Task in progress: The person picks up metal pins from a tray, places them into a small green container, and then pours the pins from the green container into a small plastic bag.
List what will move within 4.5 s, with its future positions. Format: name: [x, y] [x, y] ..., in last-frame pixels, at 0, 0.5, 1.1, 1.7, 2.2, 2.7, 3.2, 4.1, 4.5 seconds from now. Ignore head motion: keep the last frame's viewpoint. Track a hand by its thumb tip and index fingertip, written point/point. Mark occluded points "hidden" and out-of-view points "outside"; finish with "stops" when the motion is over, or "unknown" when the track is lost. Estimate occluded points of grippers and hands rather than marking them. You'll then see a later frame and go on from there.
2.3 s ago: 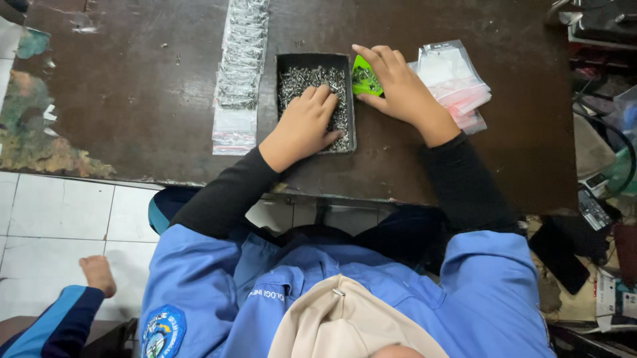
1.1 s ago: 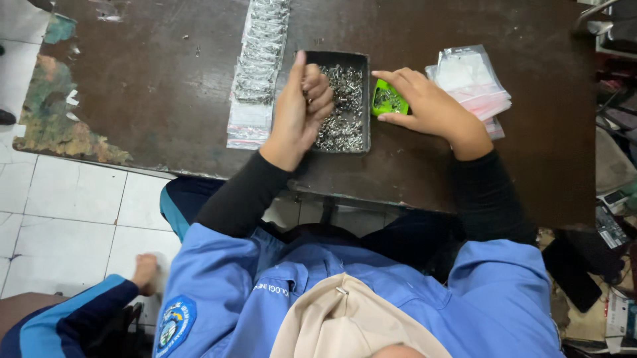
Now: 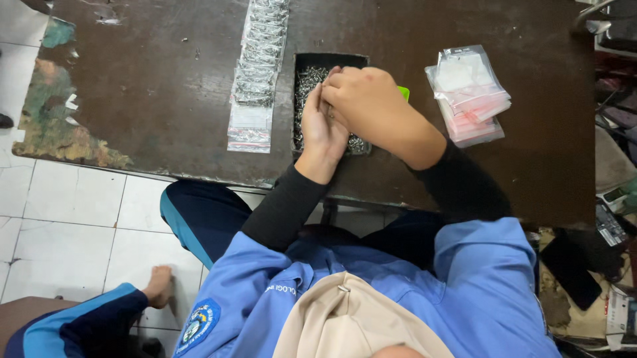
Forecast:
right hand: [341, 98]/[337, 103] [332, 95]/[337, 94] [333, 87]/[337, 94] [364, 71]/[394, 80] [350, 95]/[347, 94] [351, 97]/[359, 90] [359, 87]/[344, 71] [346, 106]/[349, 98] [390, 94]/[387, 94]

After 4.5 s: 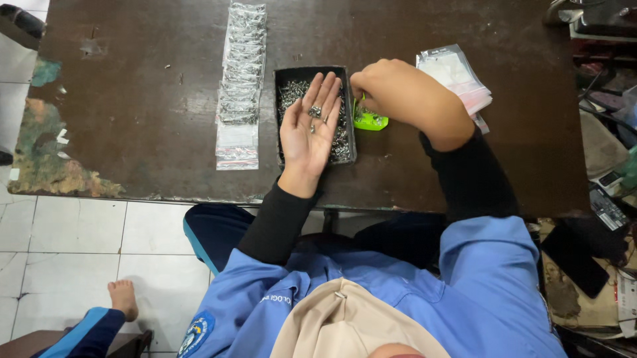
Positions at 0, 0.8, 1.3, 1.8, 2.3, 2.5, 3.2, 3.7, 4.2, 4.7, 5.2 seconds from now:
handful of metal pins: [316, 113] [315, 116] [315, 117] [312, 126] [309, 116] [307, 117] [309, 128] [314, 121] [307, 123] stops
left hand: [302, 99]/[322, 76] [300, 103]/[321, 79] [301, 102]/[319, 80] [297, 103]/[319, 78] [293, 103]/[307, 77] [295, 104]/[305, 77] [295, 103]/[320, 79] [293, 103]/[317, 85] [290, 105]/[312, 81] [280, 105]/[308, 79] [277, 108]/[305, 79]
right hand: [369, 101]/[367, 101] [326, 111]/[327, 117] [347, 76]/[373, 84] [317, 117]/[320, 112] [327, 100]/[331, 97] [354, 100]/[369, 97] [317, 111]/[311, 105] [333, 98]/[320, 87] [317, 110]/[316, 108] [314, 129]/[309, 121] [317, 124]/[315, 119]

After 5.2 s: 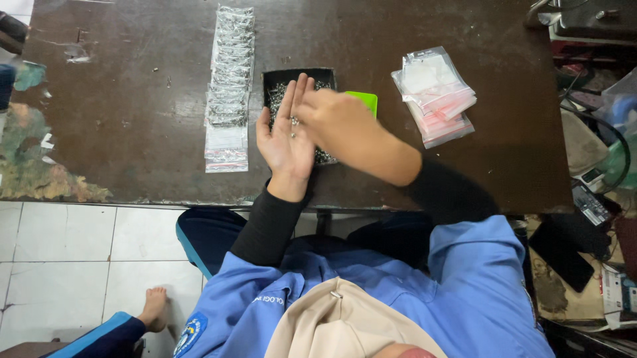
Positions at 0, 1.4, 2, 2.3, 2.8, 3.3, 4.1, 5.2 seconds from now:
handful of metal pins: [295, 124] [303, 125] [296, 126] [294, 122] [322, 117] [355, 112] stops
left hand: [266, 109]/[293, 81] [306, 121]/[292, 79] [280, 107]/[295, 78] [280, 108]/[283, 86] [322, 108]/[323, 83] [304, 105]/[298, 70] [298, 103]/[317, 81] [279, 111]/[297, 88]
right hand: [306, 125]/[304, 120] [324, 103]/[330, 95] [312, 122]/[308, 116] [338, 102]/[341, 100] [333, 108]/[336, 102] [316, 144]/[315, 134] [309, 122]/[304, 119] [318, 117]/[316, 118]

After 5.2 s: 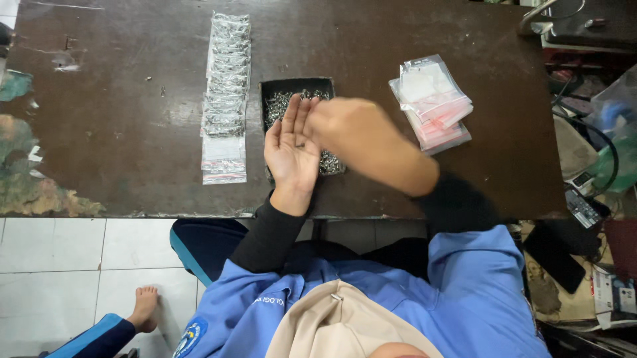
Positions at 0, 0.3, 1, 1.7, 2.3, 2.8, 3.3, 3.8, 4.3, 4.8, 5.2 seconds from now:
small clear zip bag: hidden hidden hidden [418, 92] [398, 85] [352, 122] [349, 118] [356, 126] [351, 124] [348, 128] [336, 111]
left hand: [277, 121]/[295, 98] [277, 121]/[296, 97] [221, 150]/[236, 121] [259, 122]/[292, 132] [371, 121]/[362, 89] [375, 132]/[368, 78] [372, 130]/[355, 72] [374, 142]/[365, 88] [369, 141]/[347, 80] [373, 152]/[369, 90] [356, 125]/[350, 69]
right hand: [318, 129]/[316, 129] [346, 124]/[345, 105] [362, 100]/[363, 94] [425, 124]/[412, 98] [412, 79]/[406, 75] [356, 107]/[345, 102] [361, 96]/[358, 111] [362, 102]/[367, 105] [363, 103]/[364, 97] [358, 99]/[363, 104] [358, 100]/[360, 92]

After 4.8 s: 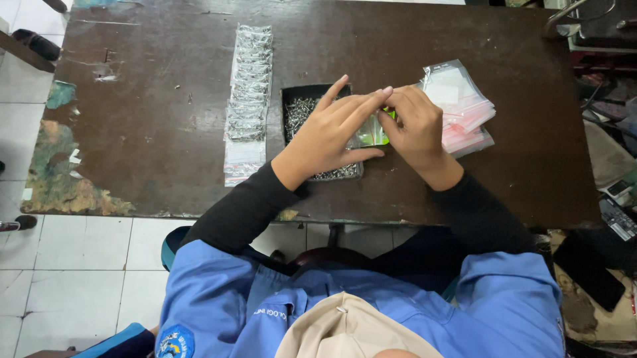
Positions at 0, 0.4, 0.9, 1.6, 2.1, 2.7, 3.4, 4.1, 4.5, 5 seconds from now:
small clear zip bag: [366, 130] [355, 114] [352, 108] [358, 113] [355, 117] [358, 126] [348, 101] [351, 103] [353, 120] [357, 129]
left hand: [392, 155]/[388, 92] [375, 127]/[370, 72] [368, 116]/[362, 82] [370, 123]/[368, 89] [378, 125]/[370, 96] [376, 141]/[376, 108] [363, 106]/[358, 81] [366, 112]/[365, 79] [374, 139]/[377, 95] [375, 151]/[385, 109]
right hand: [377, 102]/[381, 107] [377, 102]/[379, 95] [361, 123]/[360, 115] [360, 138]/[359, 128] [372, 122]/[362, 117] [368, 133]/[371, 132] [376, 162]/[365, 96] [370, 127]/[369, 108] [368, 144]/[348, 138] [364, 152]/[344, 144]

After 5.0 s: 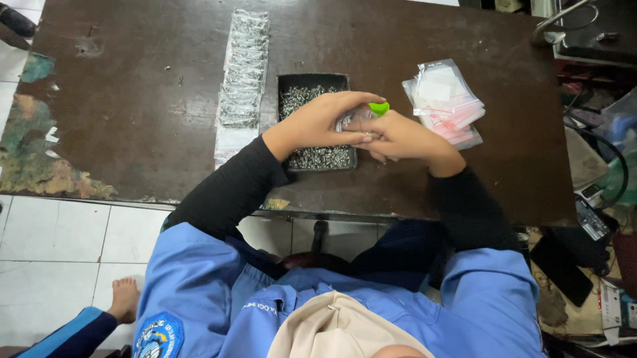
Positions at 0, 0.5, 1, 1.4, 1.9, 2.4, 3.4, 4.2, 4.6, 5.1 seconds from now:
small green container: [376, 110] [376, 110] [376, 110] [376, 110] [372, 106] [388, 68] [389, 56] [365, 30] [356, 30] [345, 28]
small clear zip bag: [353, 119] [351, 106] [352, 95] [338, 73] [333, 74] [334, 78] [344, 82] [340, 80] stops
handful of metal pins: [369, 121] [369, 121] [369, 121] [369, 121] [371, 109] [384, 78] [375, 67] [362, 54] [352, 56] hidden
left hand: [372, 141]/[384, 99] [371, 123]/[377, 82] [368, 110]/[368, 68] [354, 80]/[334, 33] [335, 68]/[328, 28] [340, 68]/[338, 33] [359, 94]/[350, 42] [347, 82]/[351, 56] [349, 84]/[354, 60] [345, 78]/[351, 59]
right hand: [359, 144]/[339, 135] [357, 137]/[358, 134] [368, 115]/[357, 102] [372, 151]/[358, 85] [373, 128]/[363, 80] [370, 97]/[411, 26] [369, 81]/[380, 28] [370, 60]/[351, 22] [362, 61]/[342, 30] [363, 62]/[338, 26]

